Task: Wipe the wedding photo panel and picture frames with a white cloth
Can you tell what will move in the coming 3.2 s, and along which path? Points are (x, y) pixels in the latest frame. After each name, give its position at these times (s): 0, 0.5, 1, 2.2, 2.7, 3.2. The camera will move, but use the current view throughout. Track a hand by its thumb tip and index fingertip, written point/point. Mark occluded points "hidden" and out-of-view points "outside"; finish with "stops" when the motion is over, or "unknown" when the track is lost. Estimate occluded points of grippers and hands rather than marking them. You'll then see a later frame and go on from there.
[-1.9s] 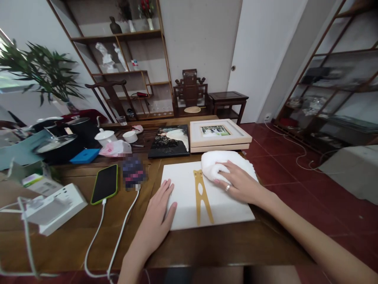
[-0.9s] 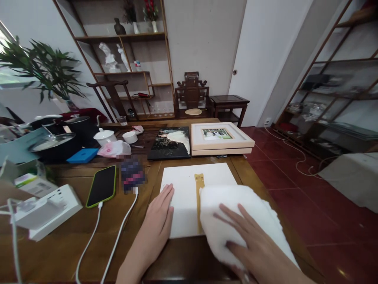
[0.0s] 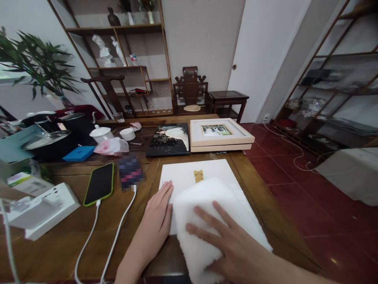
white cloth: (216, 221) (207, 169) (213, 188) (199, 169) (216, 201) (240, 188)
white photo panel with couple close-up: (195, 191) (201, 197) (194, 195) (197, 196) (192, 193) (195, 195)
left hand: (171, 206)/(175, 186) (171, 205)/(174, 187) (172, 205)/(175, 186) (164, 200)/(167, 184) (158, 198)/(155, 185) (158, 193)/(154, 184)
right hand: (214, 278)/(208, 276) (199, 188)/(189, 186) (214, 214)/(200, 210) (184, 185)/(176, 179) (230, 233)/(212, 231) (244, 215)/(232, 217)

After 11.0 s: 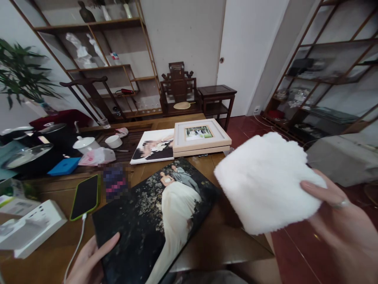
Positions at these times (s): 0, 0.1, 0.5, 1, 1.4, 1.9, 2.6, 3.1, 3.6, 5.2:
white cloth: (269, 181) (228, 188) (199, 198) (204, 200) (199, 199) (200, 199) (205, 195) (209, 193) (207, 194) hidden
dark wedding photo panel with bride in gown: (157, 221) (163, 224) (169, 213) (172, 213) (171, 211) (173, 210) (175, 209) (177, 206) (180, 199) (190, 190)
left hand: (128, 233)/(121, 218) (137, 219)/(134, 206) (148, 200)/(149, 194) (149, 200)/(150, 195) (149, 200)/(149, 195) (150, 200)/(151, 196) (149, 201)/(150, 197) (151, 198)/(153, 198) (153, 190)/(147, 187) (159, 193)/(148, 181)
right hand: (295, 181)/(294, 174) (260, 185)/(259, 181) (219, 190)/(224, 189) (233, 194)/(234, 192) (211, 183)/(217, 182) (214, 181)/(218, 182) (212, 177)/(221, 180) (221, 180)/(229, 184) (216, 206)/(210, 184) unknown

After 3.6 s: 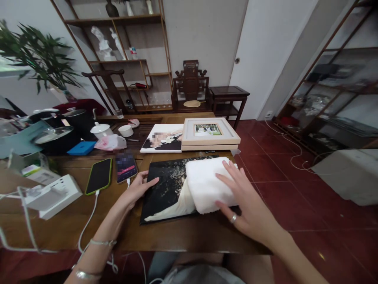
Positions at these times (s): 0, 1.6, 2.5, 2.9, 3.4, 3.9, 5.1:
white cloth: (211, 184) hidden (227, 184) (218, 165) (215, 197) (212, 162) (204, 201)
dark wedding photo panel with bride in gown: (184, 188) (195, 180) (189, 186) (190, 187) (186, 186) (190, 187) (189, 183)
left hand: (160, 176)/(154, 173) (165, 179)/(156, 168) (161, 200)/(159, 184) (162, 201)/(161, 184) (162, 200)/(159, 184) (160, 200)/(159, 184) (159, 199)/(160, 183)

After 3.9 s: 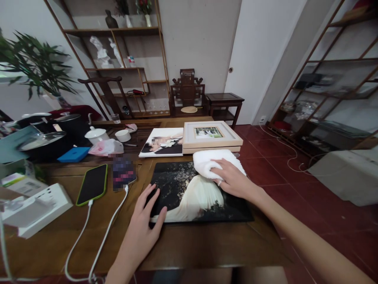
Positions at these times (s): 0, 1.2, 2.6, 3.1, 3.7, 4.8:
white cloth: (217, 165) (212, 207) (217, 215) (210, 171) (202, 165) (197, 217)
left hand: (164, 208)/(162, 189) (163, 207)/(163, 189) (164, 207)/(163, 189) (163, 207)/(163, 189) (163, 207)/(163, 189) (158, 204)/(161, 188)
right hand: (218, 179)/(209, 175) (215, 240)/(200, 234) (224, 250)/(207, 246) (206, 190)/(195, 185) (196, 180)/(187, 174) (188, 253)/(182, 245)

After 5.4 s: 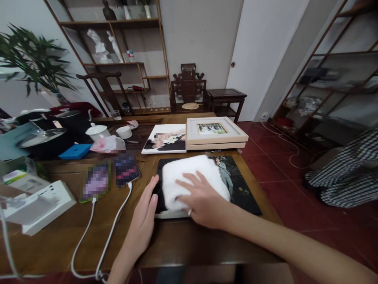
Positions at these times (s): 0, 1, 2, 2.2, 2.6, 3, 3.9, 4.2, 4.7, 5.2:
white cloth: (194, 181) (189, 168) (229, 168) (229, 167) (242, 224) (226, 166) (228, 166) (245, 227) (221, 163) (218, 198)
dark wedding photo panel with bride in gown: (202, 186) (198, 190) (204, 196) (204, 195) (201, 194) (205, 196) (204, 196) (200, 193) (207, 197) (203, 195)
left hand: (156, 195)/(159, 179) (167, 202)/(169, 187) (173, 205)/(173, 188) (173, 205)/(171, 187) (172, 203)/(173, 186) (173, 203)/(171, 187) (172, 203)/(171, 188) (172, 203)/(171, 187) (172, 203)/(171, 187) (169, 202)/(171, 187)
right hand: (187, 207)/(177, 202) (185, 187)/(176, 182) (229, 188)/(219, 184) (226, 180)/(217, 177) (252, 267)/(245, 269) (221, 181)/(213, 175) (225, 183)/(217, 179) (248, 265)/(239, 262) (213, 179)/(207, 175) (220, 233)/(207, 224)

